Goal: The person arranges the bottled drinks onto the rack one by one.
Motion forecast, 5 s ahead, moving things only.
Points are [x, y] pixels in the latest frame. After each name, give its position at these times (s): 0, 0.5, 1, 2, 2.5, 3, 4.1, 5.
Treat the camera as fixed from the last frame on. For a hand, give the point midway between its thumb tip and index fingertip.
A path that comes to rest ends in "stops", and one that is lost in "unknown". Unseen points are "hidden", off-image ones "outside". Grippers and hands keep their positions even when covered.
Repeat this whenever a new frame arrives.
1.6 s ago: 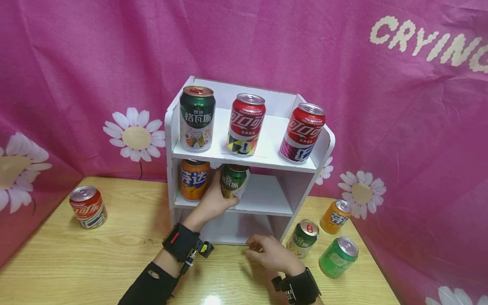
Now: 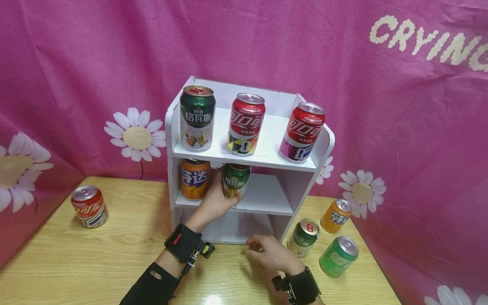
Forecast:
left hand: [237, 180] [239, 179] [239, 179] [240, 178] [240, 179] [240, 179] [184, 222] [161, 204]
right hand: [249, 245] [249, 244] [249, 245] [249, 244] [249, 244] [249, 244] [290, 226] [298, 222]

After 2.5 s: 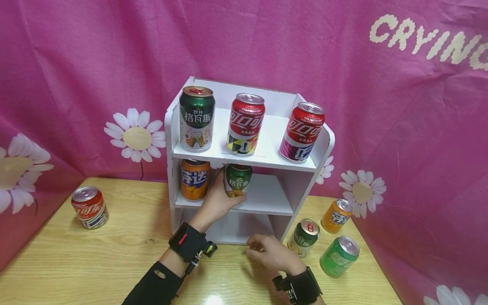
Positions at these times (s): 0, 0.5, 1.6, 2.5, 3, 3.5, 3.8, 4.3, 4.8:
left hand: [240, 179] [240, 179] [184, 223] [161, 205] [164, 206] stops
right hand: [250, 245] [250, 244] [291, 226] [298, 222] [298, 220] [298, 218] [300, 217] [301, 218] [300, 221]

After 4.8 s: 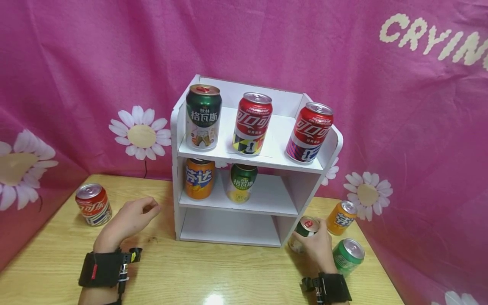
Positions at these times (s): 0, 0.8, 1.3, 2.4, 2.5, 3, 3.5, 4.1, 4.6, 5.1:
green and white kvass can: [303, 235] [312, 237] [313, 231] [285, 196] [285, 196] [283, 193] [282, 189] stops
right hand: [304, 222] [309, 223] [310, 216] [283, 186] [283, 185] [283, 182] [281, 187] [278, 190] stops

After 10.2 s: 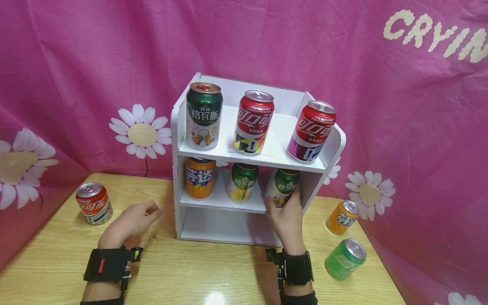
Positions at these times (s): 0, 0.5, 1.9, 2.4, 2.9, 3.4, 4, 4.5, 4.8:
green Sprite can: [345, 258] [345, 258] [345, 258] [345, 258] [345, 258] [336, 259] [335, 256] [335, 255] [333, 251]
right hand: [284, 187] [284, 188] [283, 195] [300, 216] [335, 230] [336, 242] [336, 236] [337, 243] [334, 240]

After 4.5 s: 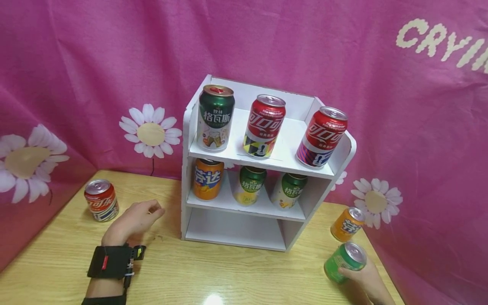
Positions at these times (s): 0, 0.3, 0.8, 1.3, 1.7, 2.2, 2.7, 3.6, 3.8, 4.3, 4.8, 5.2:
green Sprite can: [344, 263] [342, 258] [338, 248] [331, 248] [324, 250] [298, 253] [265, 248] [248, 236] [246, 234] [239, 231] [231, 230] [225, 228]
right hand: [341, 250] [338, 246] [332, 236] [324, 235] [314, 237] [288, 241] [259, 238] [243, 225] [243, 220] [239, 221] [233, 217] [227, 219]

